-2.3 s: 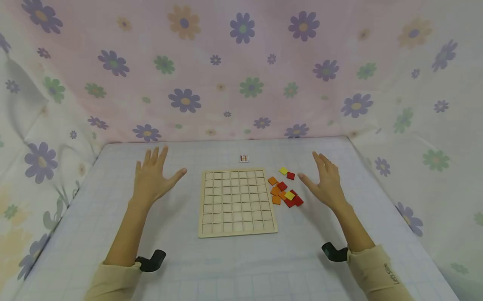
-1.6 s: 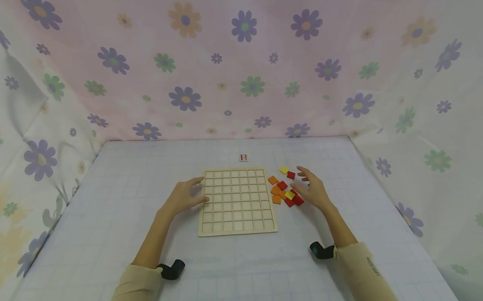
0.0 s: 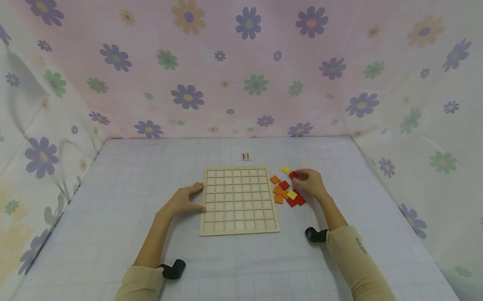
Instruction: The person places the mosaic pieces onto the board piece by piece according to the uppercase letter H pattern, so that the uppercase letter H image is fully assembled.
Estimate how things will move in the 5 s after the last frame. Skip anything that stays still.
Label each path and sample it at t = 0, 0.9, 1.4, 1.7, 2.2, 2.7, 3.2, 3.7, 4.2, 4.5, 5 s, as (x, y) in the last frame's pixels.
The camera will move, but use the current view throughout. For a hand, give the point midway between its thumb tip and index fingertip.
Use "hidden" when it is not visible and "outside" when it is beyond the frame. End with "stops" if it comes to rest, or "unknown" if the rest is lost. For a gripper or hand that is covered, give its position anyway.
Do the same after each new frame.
red square mosaic tile: (294, 175) (265, 171) (246, 176) (236, 178) (230, 180) stops
right hand: (298, 177) (270, 174) (251, 178) (242, 180) (234, 181) (230, 183) stops

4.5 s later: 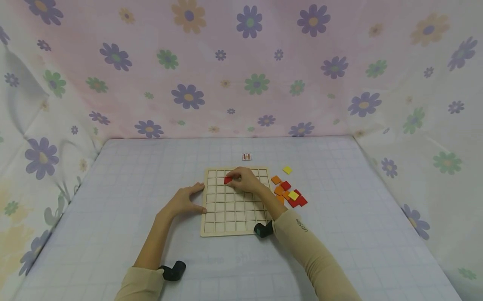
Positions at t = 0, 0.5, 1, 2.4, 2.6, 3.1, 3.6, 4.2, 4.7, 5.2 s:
right hand: (231, 181) (230, 182) (232, 181) (260, 177) (271, 178) (289, 180) (285, 183) (289, 183) stops

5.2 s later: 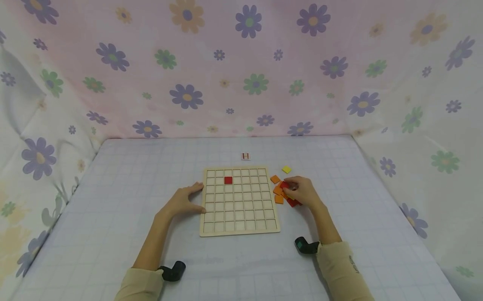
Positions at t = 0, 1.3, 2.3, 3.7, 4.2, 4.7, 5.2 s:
red square mosaic tile: (285, 185) (232, 186) (228, 188) stops
right hand: (288, 186) (235, 187) (231, 189) (234, 192) (246, 187) (285, 181) (302, 189)

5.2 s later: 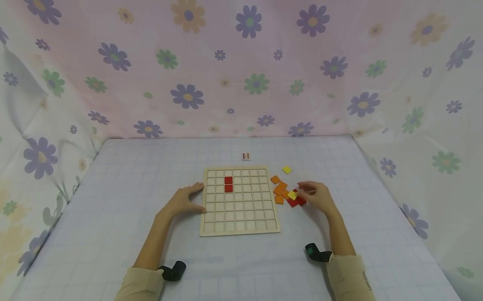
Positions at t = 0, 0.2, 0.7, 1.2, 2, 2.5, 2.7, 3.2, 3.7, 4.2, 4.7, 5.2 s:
red square mosaic tile: (301, 201) (301, 201) (301, 200) (303, 193) (300, 204) (302, 200) (301, 195) (296, 183) (262, 181) (237, 191) (230, 196) (229, 196)
right hand: (302, 189) (302, 192) (302, 197) (307, 191) (311, 191) (306, 200) (307, 197) (301, 183) (268, 183) (242, 193) (235, 198) (231, 198)

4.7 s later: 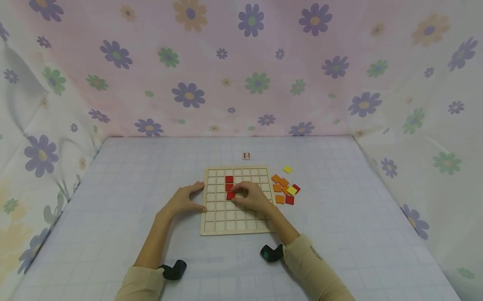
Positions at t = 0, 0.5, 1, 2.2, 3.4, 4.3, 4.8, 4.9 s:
right hand: (236, 197) (232, 198) (234, 196) (240, 195) (302, 188) (305, 183) (302, 183) (299, 182)

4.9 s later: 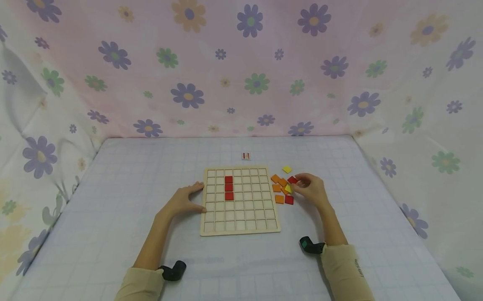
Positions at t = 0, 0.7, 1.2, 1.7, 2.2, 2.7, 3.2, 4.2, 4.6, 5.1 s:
red square mosaic tile: (293, 180) (261, 183) (240, 191) (229, 200) (227, 202) stops
right hand: (299, 183) (269, 185) (246, 194) (235, 201) (232, 203) (230, 206) stops

